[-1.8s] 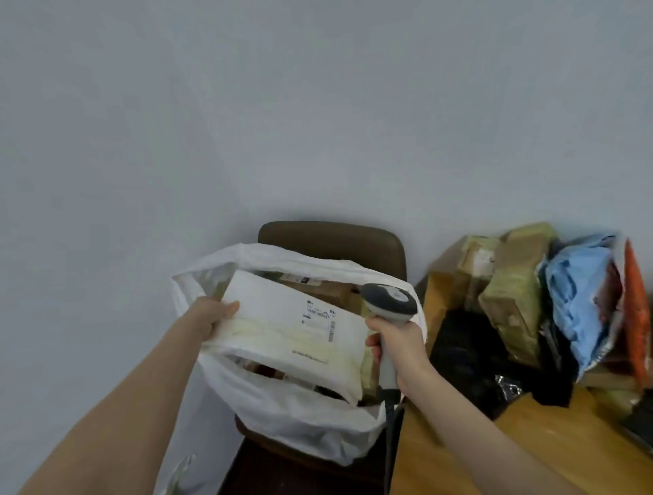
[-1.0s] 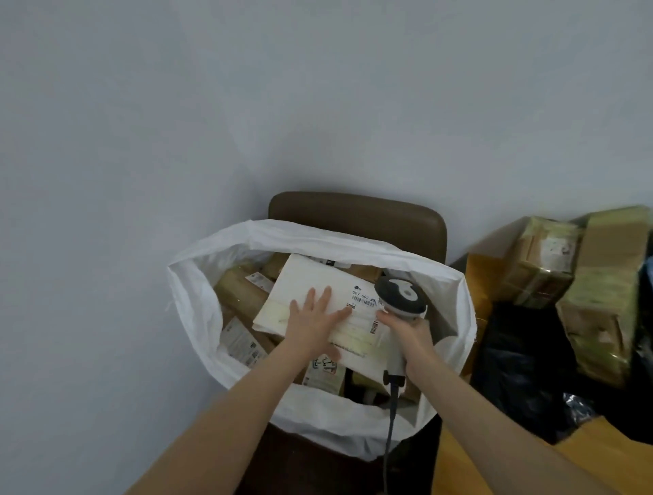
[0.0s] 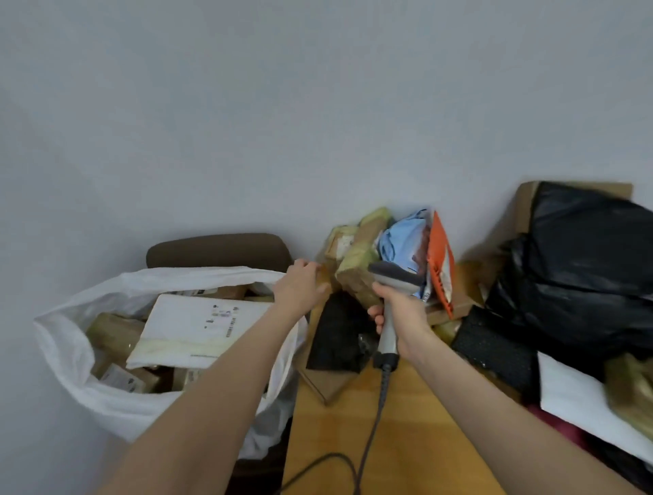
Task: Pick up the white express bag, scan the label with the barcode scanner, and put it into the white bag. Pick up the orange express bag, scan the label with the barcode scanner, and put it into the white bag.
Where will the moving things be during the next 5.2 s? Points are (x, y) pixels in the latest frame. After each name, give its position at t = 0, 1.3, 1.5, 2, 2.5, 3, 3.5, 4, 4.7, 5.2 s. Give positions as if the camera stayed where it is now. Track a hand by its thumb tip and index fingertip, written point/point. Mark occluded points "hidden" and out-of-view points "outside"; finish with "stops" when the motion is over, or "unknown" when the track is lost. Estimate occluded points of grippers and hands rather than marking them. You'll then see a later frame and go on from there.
orange express bag: (441, 260) (425, 262) (403, 269) (391, 278) (387, 280) (239, 317) (178, 309) (170, 311) (165, 316) (165, 316)
handheld barcode scanner: (395, 284) (515, 287) (495, 313) (468, 339) (469, 332) (292, 303) (194, 289) (214, 280) (386, 311) (564, 304)
left hand: (329, 281)/(319, 265) (392, 277)/(388, 273) (375, 290)/(372, 288) (362, 302)/(358, 298) (360, 306)/(358, 301) (203, 342)/(199, 343) (134, 323)/(133, 326) (189, 335)/(191, 303) (318, 304)/(303, 275) (452, 276)/(400, 248)
right hand: (371, 287)/(372, 295) (484, 302)/(501, 292) (462, 320)/(466, 337) (435, 349)/(440, 366) (436, 344)/(439, 353) (270, 318)/(274, 324) (178, 302)/(180, 306) (199, 292)/(200, 294) (361, 320)/(364, 325) (529, 307)/(532, 314)

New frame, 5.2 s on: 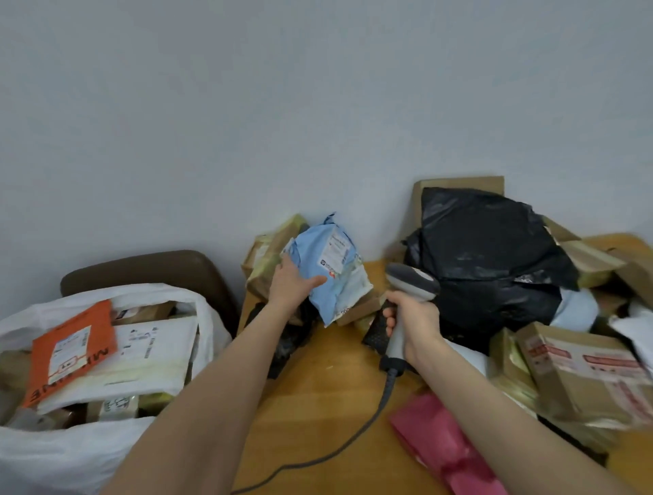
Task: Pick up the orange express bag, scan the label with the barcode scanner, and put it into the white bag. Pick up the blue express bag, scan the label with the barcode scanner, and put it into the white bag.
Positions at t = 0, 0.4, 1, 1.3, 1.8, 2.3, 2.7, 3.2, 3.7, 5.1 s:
blue express bag: (326, 265) (335, 266) (338, 278) (332, 291) (334, 317) (328, 322) (326, 322) (326, 325) (329, 325) (209, 350)
handheld barcode scanner: (410, 290) (408, 293) (411, 284) (408, 288) (403, 322) (382, 352) (382, 360) (385, 365) (389, 364) (252, 331)
left hand: (332, 275)/(295, 253) (320, 260)/(311, 259) (319, 296)/(322, 279) (295, 260)/(298, 272) (308, 293)/(301, 294) (297, 300)/(290, 301) (296, 302)/(287, 302) (295, 305)/(290, 306) (299, 305)/(291, 307) (166, 339)/(161, 352)
right hand: (385, 296)/(386, 302) (385, 299)/(387, 303) (375, 296)/(383, 298) (376, 315)/(383, 308) (374, 337)/(380, 354) (356, 377)/(359, 393) (355, 383)/(359, 400) (358, 390)/(364, 410) (361, 386)/(362, 399) (228, 356)/(230, 362)

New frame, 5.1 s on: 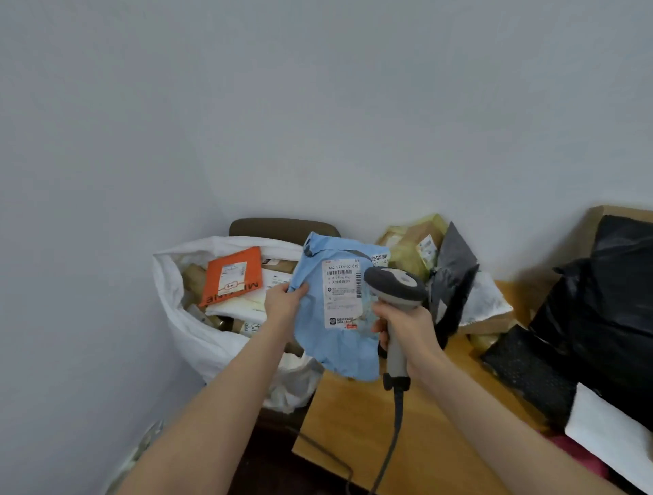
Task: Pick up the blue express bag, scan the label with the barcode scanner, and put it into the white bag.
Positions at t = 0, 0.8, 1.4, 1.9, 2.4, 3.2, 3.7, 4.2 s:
blue express bag: (340, 304) (258, 288) (260, 289) (259, 288) (252, 274) (242, 263) (247, 265) (247, 265)
handheld barcode scanner: (395, 295) (314, 239) (309, 235) (309, 223) (314, 205) (325, 243) (324, 316) (323, 322)
large white woven sack: (240, 322) (240, 322) (243, 313) (239, 307) (236, 297) stops
left hand: (309, 284)/(305, 293) (258, 261)/(248, 240) (264, 295)/(277, 265) (259, 287)/(273, 259) (244, 254)/(244, 242) (265, 265)/(269, 260) (273, 314)/(279, 294) (262, 346)/(265, 343)
right hand: (370, 309)/(372, 315) (300, 248)/(301, 250) (295, 246)/(309, 244) (300, 236)/(309, 233) (304, 218)/(312, 216) (307, 250)/(320, 255) (300, 321)/(317, 330) (296, 328)/(317, 334)

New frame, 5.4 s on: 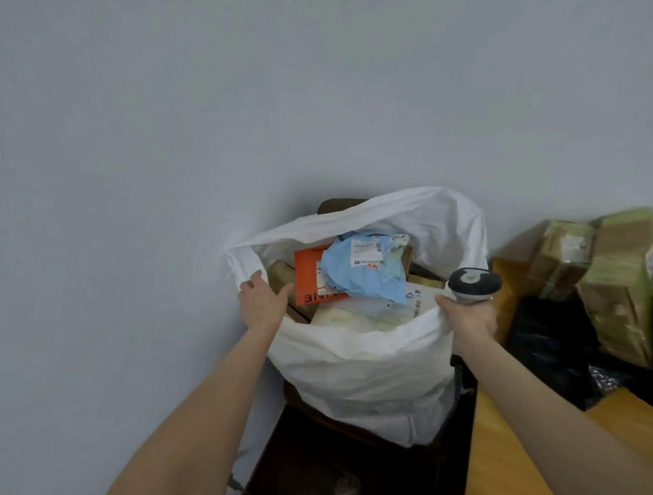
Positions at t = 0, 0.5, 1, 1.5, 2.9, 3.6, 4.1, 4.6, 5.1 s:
handheld barcode scanner: (473, 288) (450, 277) (452, 261) (457, 215) (478, 142) (491, 110) (508, 241) (424, 161) (406, 227)
large white woven sack: (362, 316) (358, 305) (357, 299) (353, 293) (344, 266) (342, 251) (355, 283) (349, 278) (358, 281)
left hand: (290, 285)/(256, 273) (279, 258)/(245, 242) (272, 233)/(268, 235) (276, 191)/(274, 191) (260, 138)/(257, 152) (235, 112)/(234, 132) (266, 227)/(229, 189) (359, 235)/(361, 228) (339, 235)/(329, 238)
right hand: (436, 293)/(468, 297) (423, 295)/(437, 294) (425, 277)/(439, 276) (429, 235)/(444, 232) (444, 178)/(451, 165) (451, 155)/(460, 143) (485, 256)/(501, 263) (411, 193)/(415, 185) (401, 247)/(404, 242)

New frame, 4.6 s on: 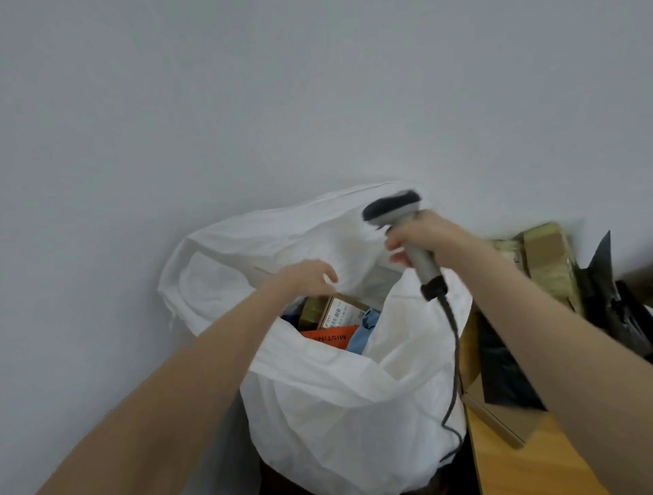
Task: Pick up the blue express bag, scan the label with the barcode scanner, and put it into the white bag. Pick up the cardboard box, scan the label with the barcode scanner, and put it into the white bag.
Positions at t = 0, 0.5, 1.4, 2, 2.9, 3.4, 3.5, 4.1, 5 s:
large yellow-taped cardboard box: (552, 265) (552, 265) (552, 265) (552, 265) (552, 265) (565, 286) (567, 281) (635, 300) (641, 358)
handheld barcode scanner: (395, 213) (377, 274) (402, 321) (449, 336) outside outside outside outside outside
large white woven sack: (332, 339) (336, 333) (345, 341) (351, 353) (348, 348) stops
left hand: (333, 290)/(331, 281) (306, 290)/(294, 293) (317, 408)/(301, 398) (363, 356)/(348, 344) (597, 328)/(562, 298) (577, 284)/(542, 289) (572, 270)/(545, 278) (614, 248)/(599, 258) (648, 352)/(593, 313)
right hand: (388, 246)/(389, 237) (378, 295)/(378, 289) (394, 341)/(402, 334) (433, 355)/(441, 355) outside outside outside outside outside

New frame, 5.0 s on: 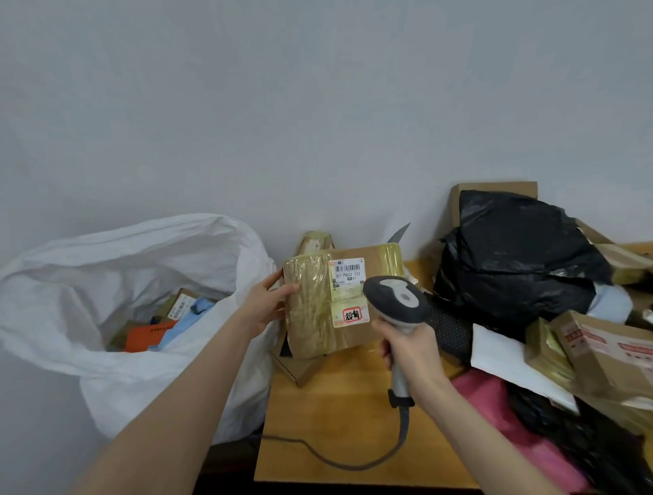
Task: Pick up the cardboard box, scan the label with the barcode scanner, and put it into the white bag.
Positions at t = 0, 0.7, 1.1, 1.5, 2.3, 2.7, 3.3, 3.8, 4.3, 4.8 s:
large yellow-taped cardboard box: (342, 299) (342, 302) (338, 299) (206, 278) (168, 291) (173, 295) stops
small taped cardboard box: (315, 244) (315, 244) (315, 244) (315, 244) (315, 244) (315, 244) (315, 244) (318, 254) (338, 221) (352, 251)
handheld barcode scanner: (397, 307) (395, 317) (392, 309) (294, 262) (196, 273) (209, 270) (317, 255) (376, 251) (397, 228) (412, 230)
left hand: (299, 287)/(289, 269) (300, 292)/(292, 275) (295, 289)/(286, 274) (138, 265)/(136, 284) (169, 319)/(171, 295) (168, 307)/(177, 298) (284, 249)/(276, 263) (330, 254)/(296, 243) (312, 202)/(311, 210) (323, 232)/(319, 243)
right hand: (372, 325)/(375, 340) (373, 340)/(380, 359) (368, 331)/(375, 346) (273, 282)/(277, 287) (186, 288)/(184, 291) (198, 282)/(198, 286) (303, 268)/(303, 273) (361, 259)/(361, 263) (376, 233)/(381, 234) (389, 242)/(394, 238)

